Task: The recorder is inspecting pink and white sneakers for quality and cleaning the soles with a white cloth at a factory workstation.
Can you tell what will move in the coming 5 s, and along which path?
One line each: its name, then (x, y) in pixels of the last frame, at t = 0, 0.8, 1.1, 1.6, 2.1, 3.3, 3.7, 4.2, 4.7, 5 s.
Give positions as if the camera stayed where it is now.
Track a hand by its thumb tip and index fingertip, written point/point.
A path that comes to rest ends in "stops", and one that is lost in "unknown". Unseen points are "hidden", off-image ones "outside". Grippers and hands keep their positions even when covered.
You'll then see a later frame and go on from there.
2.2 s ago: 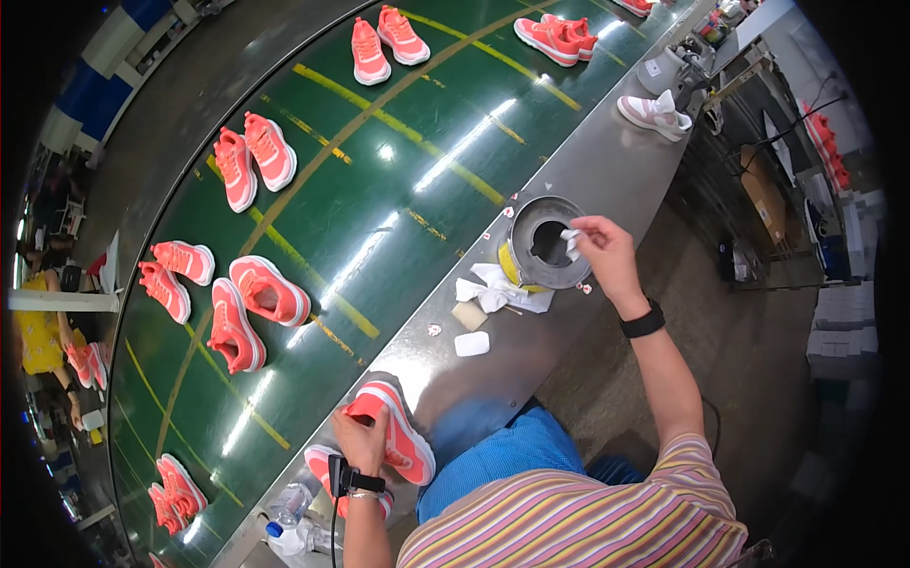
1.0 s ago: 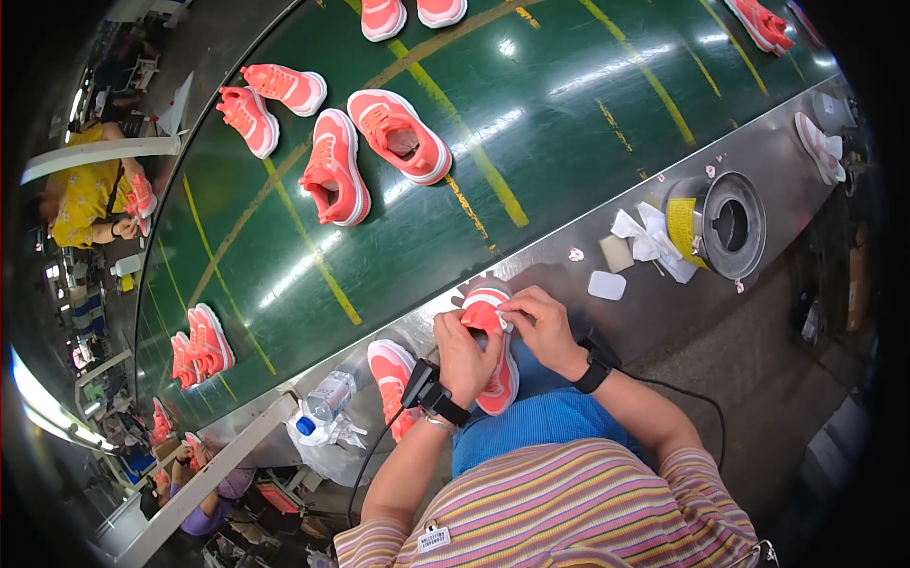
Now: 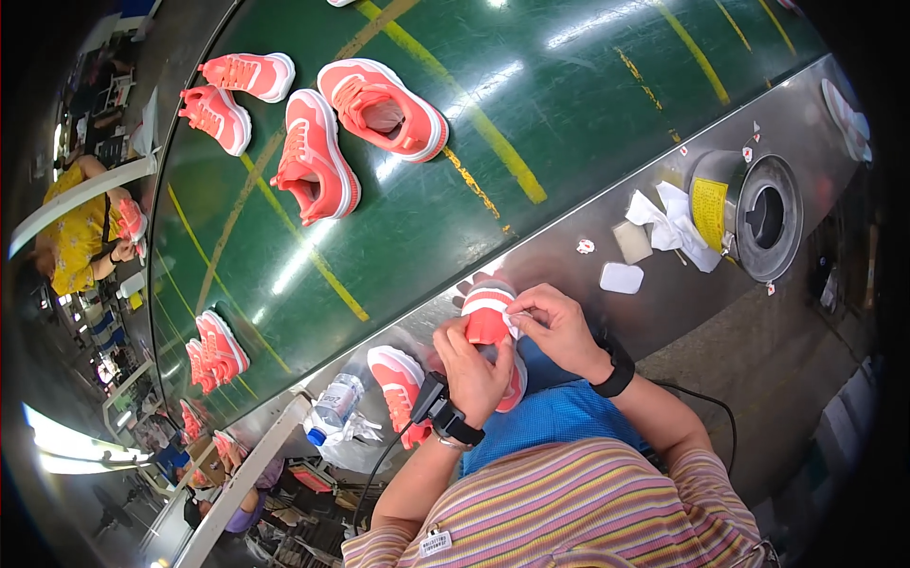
small white cleaning cloth: (512, 322) (504, 315) hidden hidden hidden (520, 331) (533, 341) (548, 353) (561, 349) (552, 327)
pink and white sneaker: (493, 338) (495, 335) (498, 339) (495, 338) (498, 339) (491, 347) (464, 358) (466, 367) (461, 369) (453, 375)
left hand: (503, 339)/(468, 318) (500, 341)/(467, 323) (494, 339)/(463, 321) (494, 340)/(462, 321) (492, 340)/(461, 321) (499, 361)/(476, 334) (512, 365)/(504, 337) (515, 385)/(528, 368) (515, 381)/(528, 362) (507, 402)/(526, 382)
right hand: (517, 317)/(510, 309) (506, 314)/(504, 307) (497, 309)/(494, 300) (504, 311)/(501, 304) (496, 310)/(490, 305) (527, 322)/(524, 315) (498, 316)/(499, 314) (552, 339)/(548, 336) (560, 333)/(557, 332) (572, 336)/(560, 324)

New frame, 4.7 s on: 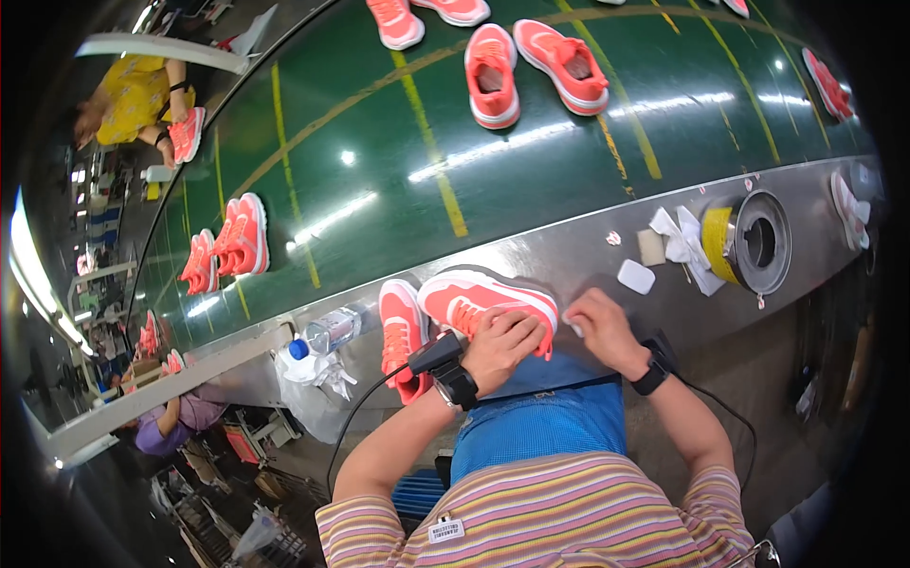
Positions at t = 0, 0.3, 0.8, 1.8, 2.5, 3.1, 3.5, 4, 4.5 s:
small white cleaning cloth: (574, 325) (581, 286) (564, 288) stops
pink and white sneaker: (486, 307) (479, 309) (475, 308) (716, 60) (753, 68) stops
pink and white sneaker: (404, 338) (404, 338) (444, 317) (675, 60) (713, 52) stops
pink and white sneaker: (492, 77) (492, 77) (492, 77) (503, 60) (481, 109) (412, 333) (429, 328) (438, 335) (435, 337)
pink and white sneaker: (562, 67) (562, 67) (562, 67) (562, 67) (554, 113) (469, 328) (471, 321) (499, 320) (500, 326)
left hand: (524, 347)/(544, 326) (511, 366)/(538, 344) (442, 364)/(437, 346) (511, 127)/(516, 96) (532, 190)/(519, 161) (468, 396)/(464, 375) (436, 363)/(432, 339) (436, 359)/(442, 338) (424, 354)/(436, 331)
right hand: (575, 314)/(573, 311) (591, 307)/(584, 289) (487, 370)/(460, 354) (696, 98)/(701, 86) unknown

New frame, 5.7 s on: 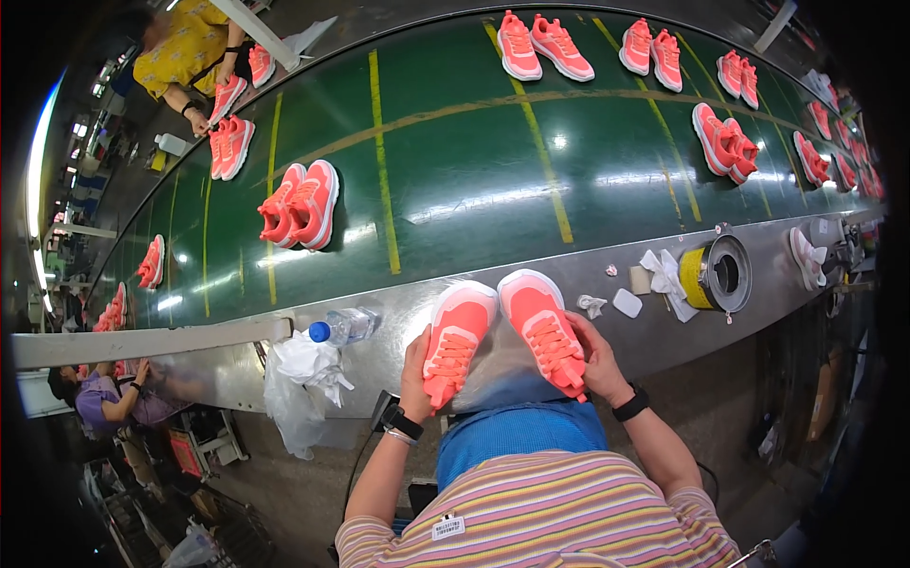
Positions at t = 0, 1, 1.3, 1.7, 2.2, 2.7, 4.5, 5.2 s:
small white cleaning cloth: (590, 305) (590, 305) (590, 305) (590, 305) (590, 305) (590, 305) (501, 248) (581, 295)
pink and white sneaker: (458, 341) (460, 345) (443, 346) (443, 337) (439, 332) (424, 350) stops
pink and white sneaker: (543, 329) (513, 326) (521, 327) (526, 319) (520, 305) (514, 318) (524, 300) (530, 299)
left hand: (455, 371)/(431, 327) (437, 343)/(433, 330) (408, 334)/(431, 340) (406, 326)/(431, 327) (403, 321)/(431, 313) (414, 359)/(398, 341) (520, 368)/(502, 323) (541, 379)/(527, 328)
right hand: (557, 362)/(564, 315) (536, 324)/(533, 308) (552, 308)/(534, 317) (564, 299)/(541, 312) (559, 288)/(529, 292) (550, 308)/(522, 307) (502, 250)/(506, 249) (590, 302)/(592, 283)

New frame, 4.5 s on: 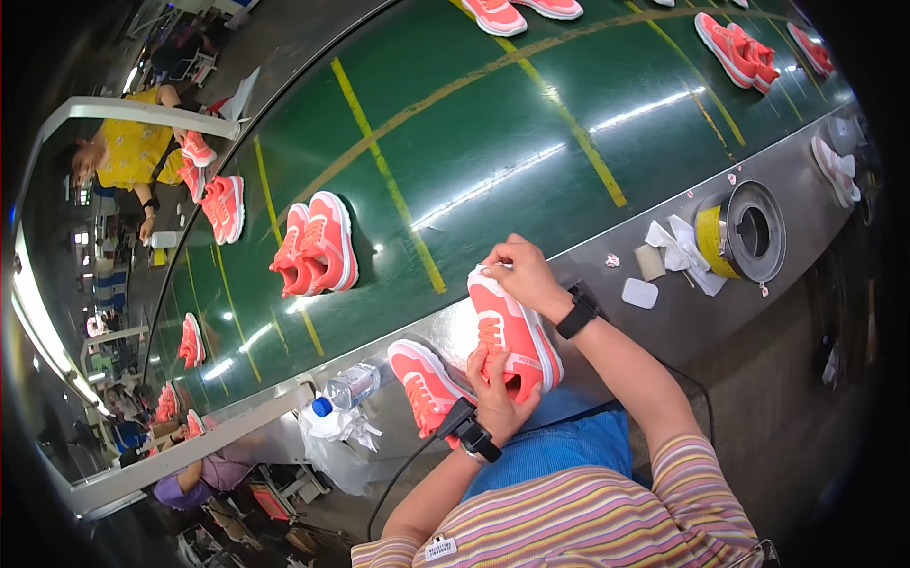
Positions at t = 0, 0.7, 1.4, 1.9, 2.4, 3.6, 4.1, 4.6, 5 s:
small white cleaning cloth: (483, 268) (584, 295) (571, 298) stops
pink and white sneaker: (431, 389) (431, 389) (473, 352) (485, 342) (506, 112) (490, 153) stops
pink and white sneaker: (512, 329) (475, 365) (487, 367) (524, 339) (547, 75) (543, 119) stops
pink and white sneaker: (296, 250) (296, 250) (296, 250) (296, 250) (312, 235) (424, 367) (444, 381) stops
pink and white sneaker: (330, 243) (330, 243) (330, 243) (330, 243) (349, 233) (477, 346) (489, 361) (501, 375) (505, 371)
left hand: (536, 385)/(502, 348) (553, 400)/(523, 357) (490, 382)/(475, 362) (499, 374)/(491, 353) (359, 287)/(344, 257) (432, 410)/(411, 392) (441, 397)/(440, 381) stops
right hand: (485, 270)/(490, 266) (596, 300)/(593, 280) (545, 387)/(518, 374) (539, 388)/(524, 376) (558, 172)/(545, 149) (495, 400)/(506, 354) (517, 388)/(506, 349) (530, 404)/(523, 377) (534, 397)/(526, 374)

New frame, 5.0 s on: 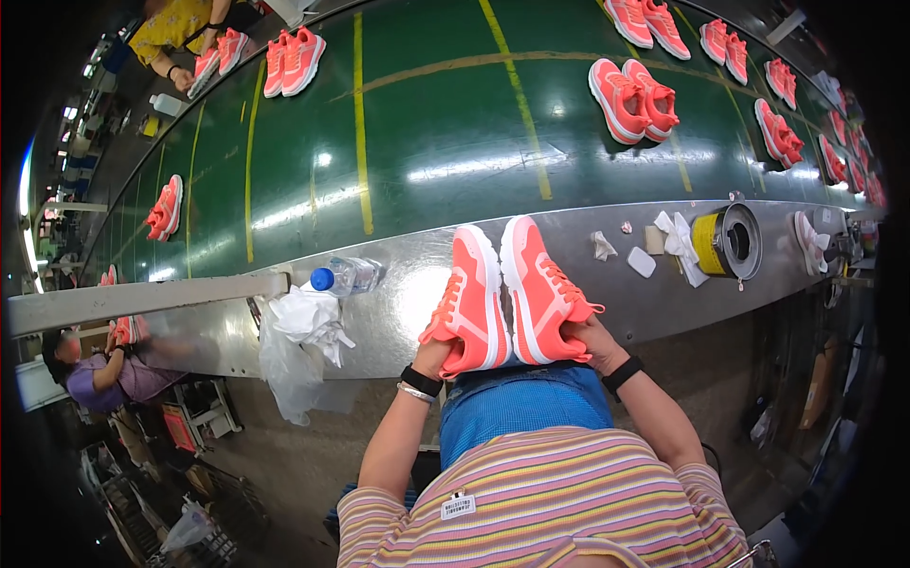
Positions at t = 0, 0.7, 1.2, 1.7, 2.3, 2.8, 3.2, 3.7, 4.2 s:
pink and white sneaker: (471, 301) (460, 298) (456, 295) (454, 297) (475, 296) (472, 292) (484, 300) (483, 306) (453, 281)
pink and white sneaker: (542, 291) (552, 292) (551, 289) (547, 295) (546, 288) (548, 291) (550, 294) (546, 301) (543, 265)
left hand: (456, 318)/(460, 304) (453, 326)/(441, 284) (458, 333)/(429, 280) (446, 323)/(430, 286) (469, 333)/(450, 291) (466, 338)/(464, 293) (479, 349)/(453, 303) (461, 317)/(455, 300) (420, 276)/(455, 266)
right hand: (559, 324)/(551, 304) (568, 319)/(563, 282) (566, 321)/(573, 272) (561, 327)/(556, 301) (565, 314)/(572, 276) (570, 326)/(582, 277) (564, 336)/(587, 282) (564, 290)/(559, 277) (574, 243)/(541, 246)

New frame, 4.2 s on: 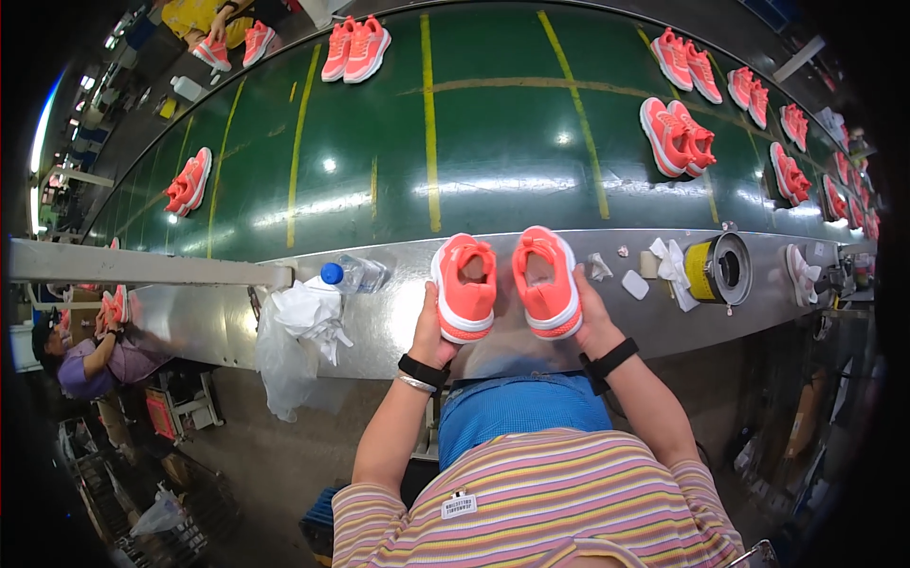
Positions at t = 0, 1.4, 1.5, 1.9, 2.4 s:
pink and white sneaker: (464, 287) (514, 280) (514, 280) (467, 301) (522, 188)
pink and white sneaker: (547, 281) (546, 323) (546, 308) (518, 315) (543, 214)
left hand: (427, 281)/(462, 275) (481, 245)/(496, 248) (446, 263)/(451, 255) (449, 343)/(440, 316) (498, 241)/(491, 216)
right hand: (579, 262)/(546, 263) (571, 305)/(541, 313) (567, 297)/(539, 304) (541, 319)/(549, 298) (552, 248)/(567, 219)

